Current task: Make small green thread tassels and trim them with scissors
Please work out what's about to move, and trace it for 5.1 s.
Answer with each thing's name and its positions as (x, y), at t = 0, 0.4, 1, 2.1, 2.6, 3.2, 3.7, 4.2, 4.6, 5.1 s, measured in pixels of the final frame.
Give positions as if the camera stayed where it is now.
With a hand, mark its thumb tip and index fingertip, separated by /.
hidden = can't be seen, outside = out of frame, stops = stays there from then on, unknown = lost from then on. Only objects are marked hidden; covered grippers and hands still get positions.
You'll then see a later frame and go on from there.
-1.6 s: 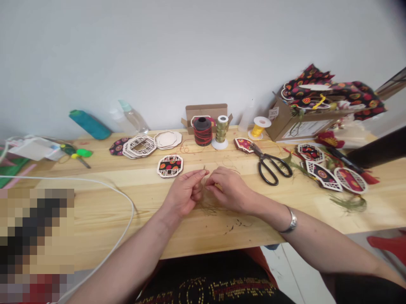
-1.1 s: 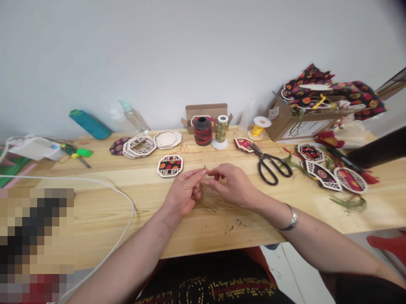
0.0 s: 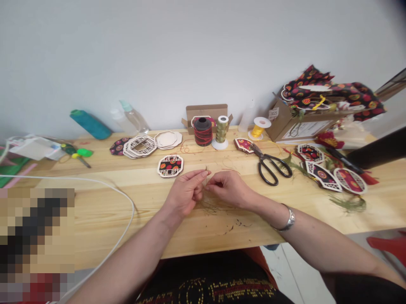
green thread tassel: (206, 190) (207, 191) (209, 191) (212, 189) (211, 187) (214, 191) (205, 172) (211, 171) (219, 187) (215, 189)
left hand: (209, 171)/(209, 173) (212, 174)/(211, 177) (211, 176)/(216, 181) (216, 182)/(220, 182) (213, 183)/(217, 181) (207, 176)/(209, 175) (192, 168)/(195, 166) (184, 174)/(190, 184) (207, 171)/(215, 167) (220, 183)/(223, 182)
right hand: (211, 187)/(211, 195) (210, 177)/(206, 172) (212, 172)/(214, 178) (213, 173)/(217, 178) (213, 170)/(211, 175) (209, 180)/(213, 187) (216, 170)/(217, 175) (225, 161)/(227, 166) (220, 180)/(220, 186) (219, 178)/(219, 184)

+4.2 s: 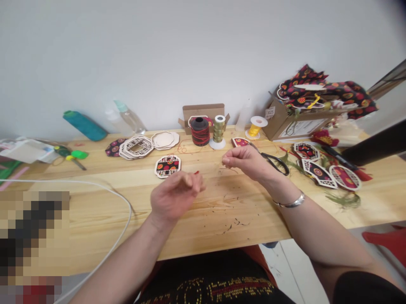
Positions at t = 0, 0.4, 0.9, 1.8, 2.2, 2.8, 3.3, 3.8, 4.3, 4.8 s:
black-handled scissors: (271, 160) (271, 160) (271, 160) (271, 160) (271, 160) (271, 160) (264, 160) (247, 179) (238, 180) (236, 179)
green thread tassel: (208, 171) (216, 187) (213, 189) (209, 201) (206, 201) (201, 205) stops
left hand: (181, 174)/(187, 184) (204, 171)/(212, 167) (217, 183)/(221, 182) (215, 180)/(218, 181) (213, 179)/(215, 180) (210, 176)/(211, 177) (208, 174)/(209, 175) (205, 172)/(206, 173) (199, 168)/(200, 168) (206, 172)/(208, 172)
right hand: (221, 161)/(225, 166) (217, 179)/(217, 185) (216, 178)/(216, 183) (217, 175)/(217, 179) (219, 167)/(222, 170) (260, 160)/(262, 161) (273, 172)/(274, 160) (248, 197)/(244, 188) (237, 183)/(241, 197) (236, 178)/(234, 194)

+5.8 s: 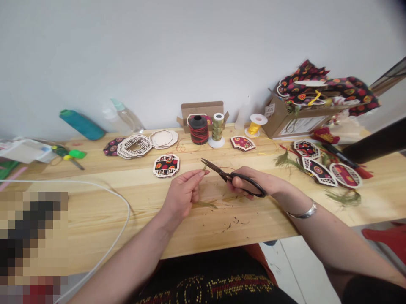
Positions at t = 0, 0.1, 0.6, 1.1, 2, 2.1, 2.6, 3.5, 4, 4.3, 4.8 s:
black-handled scissors: (233, 178) (233, 178) (233, 178) (244, 216) (248, 159) stops
left hand: (205, 171)/(207, 172) (205, 171)/(208, 172) (206, 171)/(207, 171) (195, 166)/(196, 165) (199, 167)/(199, 167) (199, 167)/(199, 168) (200, 168)/(201, 168) (206, 171)/(209, 172) (206, 172)/(208, 173) (203, 170)/(205, 171) (203, 170)/(205, 171)
right hand: (232, 181)/(234, 192) (232, 181)/(234, 192) (231, 181)/(236, 192) (266, 240)/(252, 223) (252, 158)/(253, 155) (248, 159)/(248, 157) (236, 184)/(238, 190) (212, 169)/(210, 172) (218, 158)/(216, 162) (210, 173)/(208, 170) (207, 177)/(210, 180)

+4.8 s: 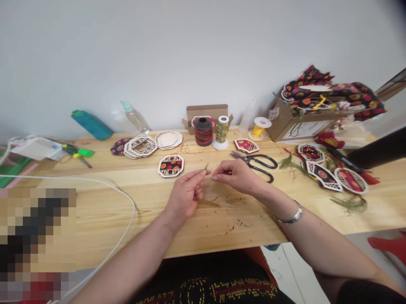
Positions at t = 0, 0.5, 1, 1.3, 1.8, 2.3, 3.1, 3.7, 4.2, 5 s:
green thread tassel: (206, 201) (206, 201) (207, 201) (207, 201) (208, 201) (210, 203) (213, 197) (215, 182) (211, 178) (212, 194)
left hand: (207, 171)/(209, 172) (210, 173)/(211, 175) (213, 175)/(214, 177) (212, 173)/(213, 175) (214, 177)/(216, 177) (214, 176)/(218, 178) (218, 180)/(223, 183) (217, 176)/(224, 186) (217, 181)/(215, 189) (215, 177)/(217, 180)
right hand: (211, 178)/(214, 181) (215, 172)/(215, 175) (216, 170)/(215, 174) (219, 162)/(215, 167) (213, 176)/(208, 172) (214, 172)/(216, 175) (224, 159)/(224, 167) (223, 165)/(224, 170) (215, 199)/(213, 205) (218, 223)/(216, 235)

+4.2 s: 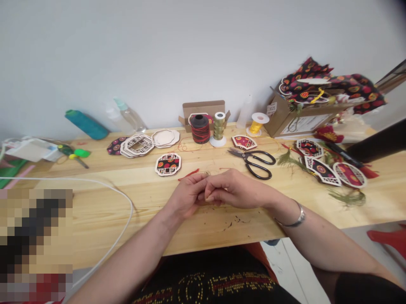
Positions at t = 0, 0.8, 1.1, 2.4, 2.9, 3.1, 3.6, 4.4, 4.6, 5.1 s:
black-handled scissors: (251, 159) (251, 159) (251, 159) (251, 159) (251, 159) (251, 159) (251, 159) (249, 159) (249, 159) (234, 162)
green thread tassel: (207, 176) (209, 191) (209, 198) (210, 214) (210, 214) (210, 214) (211, 214) (208, 209) stops
left hand: (214, 179)/(212, 186) (212, 174)/(214, 177) (212, 174)/(214, 178) (216, 182)/(213, 189) (217, 183)/(219, 185) (217, 184)/(220, 187) (214, 178)/(217, 182) (208, 172)/(209, 175) (207, 171)/(208, 175) (203, 168)/(204, 170)
right hand: (211, 197)/(209, 203) (215, 221)/(213, 232) (215, 232)/(211, 246) (215, 184)/(203, 177) (216, 183)/(204, 177) (214, 181)/(209, 180) (208, 173)/(211, 178) (252, 162)/(255, 158) (258, 165)/(257, 160) (231, 173)/(240, 170)

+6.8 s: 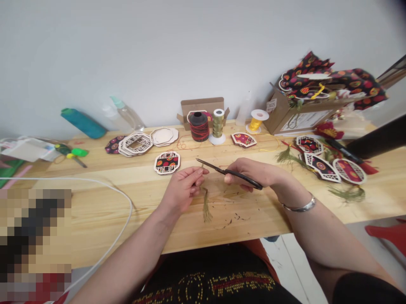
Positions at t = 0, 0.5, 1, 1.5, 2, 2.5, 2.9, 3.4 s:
black-handled scissors: (229, 173) (228, 172) (235, 200) (252, 155) (253, 157) stops
left hand: (205, 169)/(208, 173) (204, 168)/(208, 172) (196, 163)/(198, 166) (198, 165)/(200, 167) unknown
right hand: (221, 181)/(241, 187) (221, 180)/(239, 185) (241, 220)/(244, 205) (256, 161)/(261, 161) (255, 157)/(261, 158) (214, 170)/(214, 171) (214, 169)/(213, 173) (216, 141)/(222, 147)

